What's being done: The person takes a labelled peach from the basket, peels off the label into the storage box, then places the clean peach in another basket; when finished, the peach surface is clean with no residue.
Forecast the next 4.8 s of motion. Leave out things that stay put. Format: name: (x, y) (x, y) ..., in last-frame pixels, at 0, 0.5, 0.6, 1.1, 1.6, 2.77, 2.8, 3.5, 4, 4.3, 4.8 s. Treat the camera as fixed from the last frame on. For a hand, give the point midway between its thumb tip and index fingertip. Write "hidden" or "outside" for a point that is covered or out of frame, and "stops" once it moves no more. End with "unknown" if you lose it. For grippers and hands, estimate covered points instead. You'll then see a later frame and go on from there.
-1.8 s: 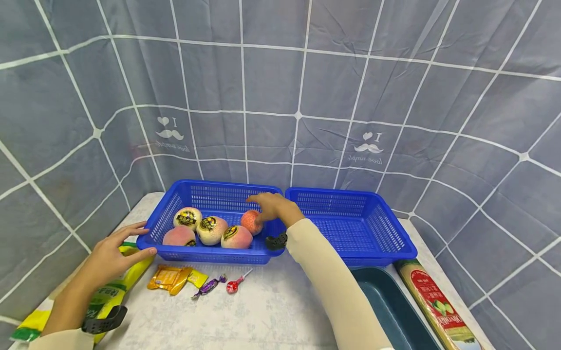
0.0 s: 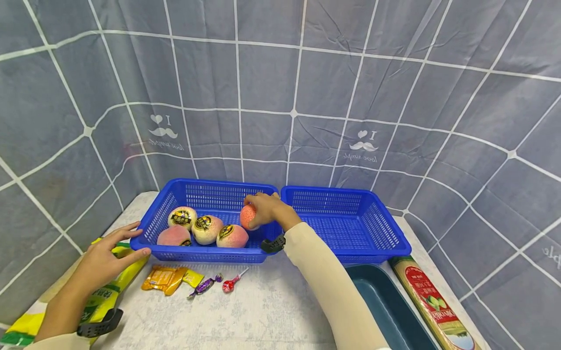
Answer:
pink and cream peach: (250, 216) (250, 215) (253, 211) (289, 247) (295, 318) (271, 316) (270, 316) (273, 313) stops
black and gold sticker label: hidden hidden hidden hidden hidden (274, 320) (272, 321) (276, 312) (278, 314) (289, 308) (352, 295)
left hand: (142, 240) (142, 240) (142, 240) (142, 240) (142, 239) (263, 313) (266, 316) (272, 316) stops
right hand: (242, 217) (244, 214) (247, 211) (283, 248) (292, 317) (269, 304) (269, 302) (276, 304) (281, 307) (293, 298) (353, 286)

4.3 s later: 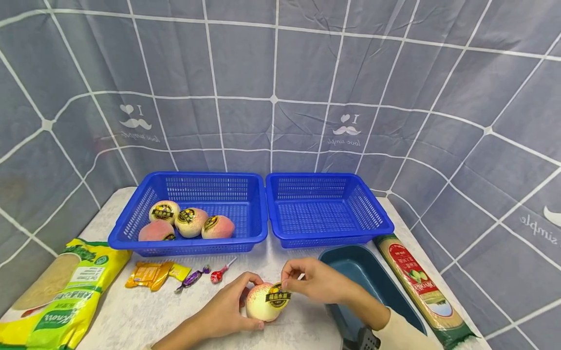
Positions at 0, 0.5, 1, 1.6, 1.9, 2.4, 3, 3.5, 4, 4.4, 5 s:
pink and cream peach: (263, 302) (264, 302) (264, 301) (263, 301) (261, 299) (288, 211) (301, 208) (295, 224) (293, 229) stops
black and gold sticker label: (278, 297) (339, 278) stops
left hand: (261, 306) (261, 305) (261, 305) (261, 304) (260, 300) (284, 213) (299, 208) (295, 223) (212, 199) (122, 229) (122, 234)
right hand: (282, 287) (340, 269) (336, 275) (332, 271) (363, 224) (380, 226) (384, 226) (383, 227) (389, 203) (302, 178) (209, 224)

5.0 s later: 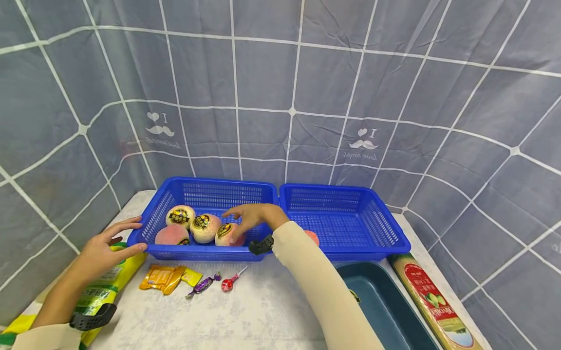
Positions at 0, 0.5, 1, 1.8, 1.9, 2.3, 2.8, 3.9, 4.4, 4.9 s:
pink and cream peach: (230, 235) (238, 229) (278, 269) (283, 305) (283, 305) (282, 301) stops
black and gold sticker label: (224, 230) (232, 222) (273, 262) (283, 302) (283, 302) (284, 297) (284, 295) (368, 291) stops
left hand: (140, 235) (140, 234) (140, 234) (141, 233) (142, 233) (213, 271) (277, 298) stops
right hand: (223, 230) (234, 227) (272, 267) (287, 294) (288, 293) (285, 290) (283, 288) (363, 283) (371, 285) (371, 282)

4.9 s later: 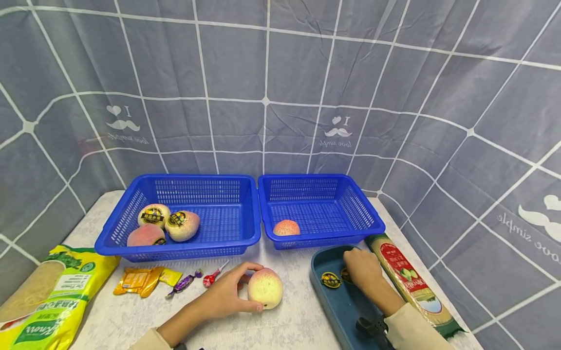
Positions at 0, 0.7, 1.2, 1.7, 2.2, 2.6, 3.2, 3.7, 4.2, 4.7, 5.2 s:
pink and cream peach: (265, 289) (265, 289) (265, 290) (295, 196) (298, 198) (291, 205) (283, 215) stops
left hand: (261, 288) (261, 288) (262, 291) (289, 198) (295, 194) (289, 203) (285, 198) (171, 223) (112, 243) stops
right hand: (350, 265) (369, 222) (372, 225) (372, 225) (373, 227) (373, 227) (372, 226) (373, 220) (291, 193) (219, 193) (175, 226)

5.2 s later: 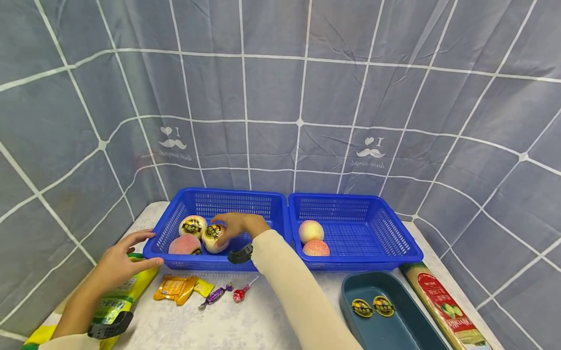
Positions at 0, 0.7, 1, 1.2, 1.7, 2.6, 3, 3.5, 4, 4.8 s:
pink and cream peach: (216, 238) (233, 224) (272, 246) (295, 289) (301, 311) stops
black and gold sticker label: (213, 232) (232, 217) (271, 241) (294, 284) (302, 303) (302, 306) (301, 308) (365, 304) (372, 330) (371, 335)
left hand: (155, 247) (156, 245) (156, 244) (156, 245) (155, 245) (298, 308) stops
right hand: (210, 235) (229, 224) (268, 247) (292, 289) (299, 306) (306, 300) (306, 302) (366, 300) (372, 324) (373, 301)

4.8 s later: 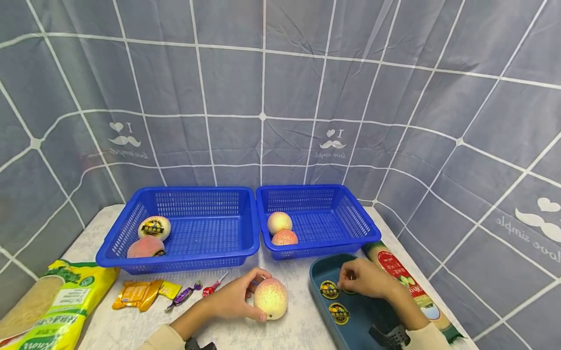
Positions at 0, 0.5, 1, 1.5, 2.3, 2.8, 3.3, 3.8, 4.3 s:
pink and cream peach: (271, 298) (271, 298) (273, 298) (289, 268) (316, 207) (319, 230) (310, 235) stops
left hand: (266, 298) (267, 298) (269, 299) (286, 266) (315, 205) (316, 224) (308, 217) (211, 212) (111, 253)
right hand: (339, 283) (366, 229) (369, 234) (370, 235) (368, 238) (369, 237) (370, 238) (370, 232) (286, 201)

